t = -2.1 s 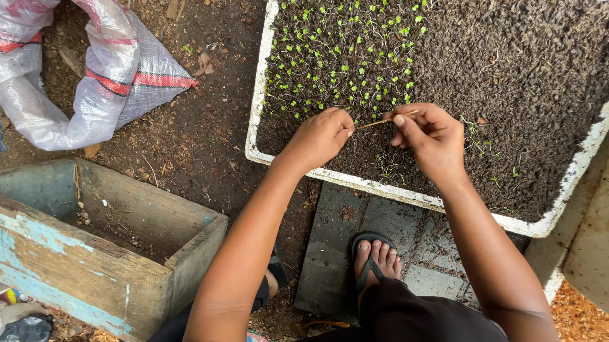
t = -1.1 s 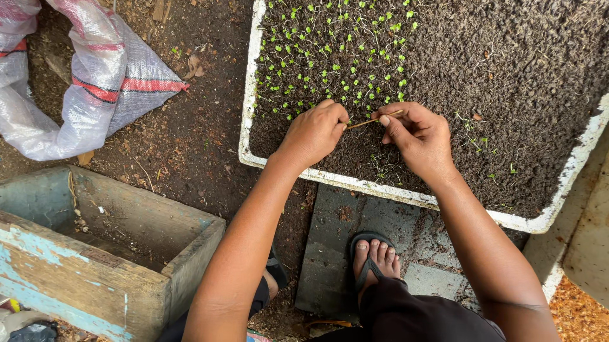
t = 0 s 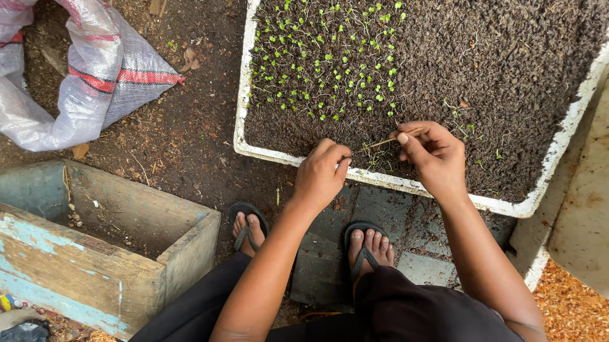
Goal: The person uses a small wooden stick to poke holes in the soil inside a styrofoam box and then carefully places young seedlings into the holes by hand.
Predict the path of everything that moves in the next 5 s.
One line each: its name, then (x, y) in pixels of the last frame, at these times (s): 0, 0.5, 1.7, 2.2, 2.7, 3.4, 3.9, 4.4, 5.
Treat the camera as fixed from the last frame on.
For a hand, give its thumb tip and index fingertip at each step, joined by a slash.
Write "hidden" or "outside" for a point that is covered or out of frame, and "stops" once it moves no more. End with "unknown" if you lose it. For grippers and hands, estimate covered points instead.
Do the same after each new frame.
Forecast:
thin wooden stick: (392, 140) (391, 138) (382, 103) (392, 103) (384, 102) (373, 111) (409, 121) (415, 143) (421, 144)
small green seedling: (365, 149) (365, 151) (357, 103) (360, 104) (360, 104) (358, 109) (354, 118) stops
left hand: (346, 161)/(349, 155) (357, 158)/(358, 154) (344, 110)/(358, 95) (345, 110)/(361, 102) (346, 103)/(363, 97) (343, 105)/(359, 96) (341, 160)/(345, 158) (365, 174)/(364, 168) (331, 170)/(337, 167)
right hand: (400, 136)/(400, 128) (397, 132)/(399, 125) (386, 99)/(386, 92) (401, 96)/(402, 91) (392, 95)/(392, 90) (377, 108)/(376, 105) (416, 114)/(416, 111) (422, 134)/(422, 130) (430, 136)/(431, 133)

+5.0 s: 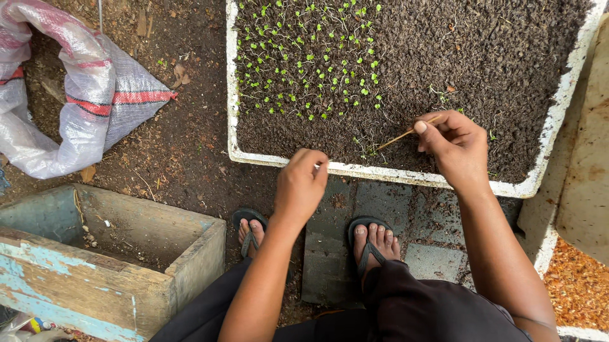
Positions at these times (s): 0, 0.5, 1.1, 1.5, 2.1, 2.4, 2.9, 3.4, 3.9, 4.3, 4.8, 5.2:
thin wooden stick: (409, 132) (394, 103) (387, 97) (386, 97) (374, 105) (402, 108) (390, 137) (382, 143) (414, 132) (408, 108) (406, 105) (398, 108)
small green seedling: (324, 163) (342, 116) (365, 90) (365, 90) (364, 93) (364, 93) (364, 93) (364, 93) (364, 93) hidden hidden hidden
small green seedling: hidden hidden hidden hidden hidden hidden (364, 155) (356, 153) (342, 137) (378, 106) stops
left hand: (323, 167)/(329, 163) (330, 128)/(339, 132) (352, 102)/(353, 110) (352, 99)/(356, 108) (330, 125)/(334, 127) (337, 152)/(339, 148) (363, 161)/(357, 150) (353, 157)/(348, 152) (332, 139)/(338, 135) (362, 116)/(369, 117) (368, 105)/(370, 113) (367, 106)/(371, 112)
right hand: (417, 123)/(417, 120) (404, 99)/(402, 91) (393, 91)/(391, 86) (391, 92)/(389, 88) (380, 99)/(380, 96) (412, 104)/(412, 99) (397, 131)/(395, 125) (390, 136)/(390, 130) (427, 123)/(429, 118) (420, 102)/(420, 95) (416, 99)/(416, 92) (407, 105)/(406, 100)

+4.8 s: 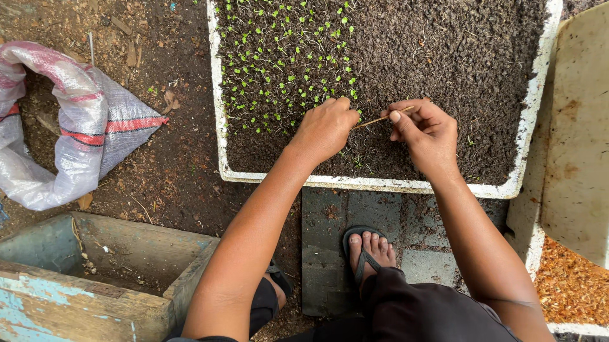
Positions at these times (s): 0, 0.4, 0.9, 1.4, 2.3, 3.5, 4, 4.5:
thin wooden stick: (383, 118) (377, 121) (382, 121) (372, 151) (380, 149) (400, 121) (398, 119) (393, 119)
small green seedling: hidden hidden hidden (341, 154) (343, 164) (367, 128) stops
left hand: (349, 119)/(352, 126) (348, 120)/(352, 125) (325, 154)/(329, 149) (333, 160)/(340, 149) (341, 168)/(341, 161) (352, 130)/(364, 132) (358, 121)/(372, 111) (358, 123)/(373, 111)
right hand: (392, 112)/(391, 105) (384, 117)/(383, 113) (391, 118)/(390, 115) (378, 150)/(377, 143) (393, 140)/(393, 135) (408, 117)/(408, 110) (406, 115)/(407, 108) (402, 115)/(399, 111)

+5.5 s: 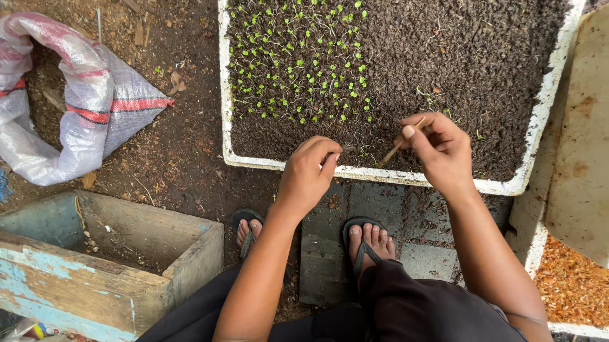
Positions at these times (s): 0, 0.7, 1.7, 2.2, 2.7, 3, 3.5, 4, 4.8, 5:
thin wooden stick: (402, 143) (440, 156) (456, 165) (342, 122) (235, 109) (234, 108) (231, 110) (231, 107) (223, 116) (279, 94)
small green seedling: hidden (403, 160) (248, 104) (219, 118) (224, 124) (224, 120) (225, 113) (224, 114) (219, 116) (242, 114)
left hand: (335, 154)/(341, 148) (397, 159)/(407, 153) (238, 99)/(243, 101) (214, 118)/(217, 116) (219, 127)/(222, 126) (215, 125)/(219, 125) (217, 121)/(218, 123) (216, 114)/(218, 120) (213, 109)/(212, 109) (231, 108)/(214, 113)
right hand: (404, 128)/(401, 122) (407, 164)/(411, 150) (448, 173)/(439, 169) (340, 119)/(335, 109) (235, 106)/(237, 100) (234, 104)/(236, 99) (231, 109)/(232, 104) (230, 100)/(232, 97) (221, 116)/(224, 112) (268, 100)/(272, 95)

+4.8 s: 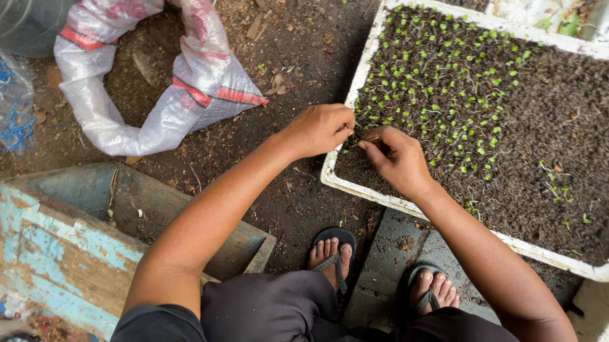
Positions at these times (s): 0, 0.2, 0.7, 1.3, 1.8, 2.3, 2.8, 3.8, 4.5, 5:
thin wooden stick: (364, 142) (443, 139) (555, 216) (566, 237) outside (565, 229) (514, 248) (392, 141) (390, 140) (383, 145)
small green seedling: (352, 139) (386, 145) hidden hidden hidden hidden hidden hidden hidden hidden
small green seedling: hidden hidden (481, 205) (486, 215) (534, 223) (532, 225) (473, 183) (369, 137) (369, 138) (376, 135)
left hand: (348, 130)/(347, 130) (376, 136)/(355, 136) (466, 193)/(462, 194) (473, 209)/(474, 205) (516, 214)/(519, 208) (518, 216)/(524, 212) (448, 171)/(456, 168) (349, 136)/(380, 124) (357, 134)/(385, 125) (367, 127)/(389, 117)
right hand: (361, 141)/(366, 138) (427, 140)/(434, 137) (569, 218)/(572, 213) (578, 239)/(579, 232) outside (530, 227)/(535, 218) (488, 253)/(490, 251) (400, 139)/(397, 133) (396, 138)/(393, 133) (383, 144)/(381, 142)

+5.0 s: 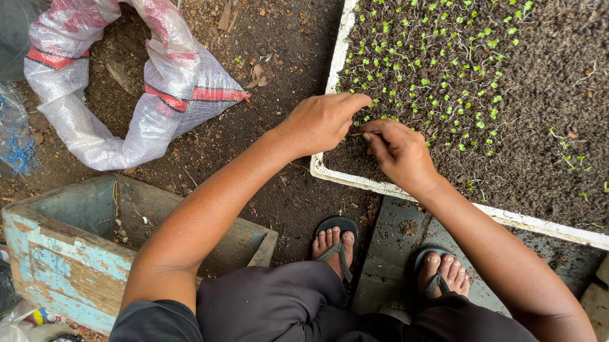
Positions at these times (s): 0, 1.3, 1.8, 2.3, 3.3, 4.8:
thin wooden stick: (365, 134) (540, 199) (547, 194) (583, 185) (393, 124) (387, 136)
small green seedling: hidden (481, 188) (493, 184) (439, 148) (374, 129) (372, 130)
left hand: (347, 115)/(369, 102) (469, 191)/(473, 185) (486, 183)/(486, 181) (441, 135)/(443, 138) (359, 129)/(357, 135) (369, 111)/(368, 116)
right hand: (366, 133)/(363, 130) (552, 203)/(549, 195) (564, 199)/(562, 191) (605, 190)/(608, 180) (397, 123)/(396, 116) (387, 138)/(391, 135)

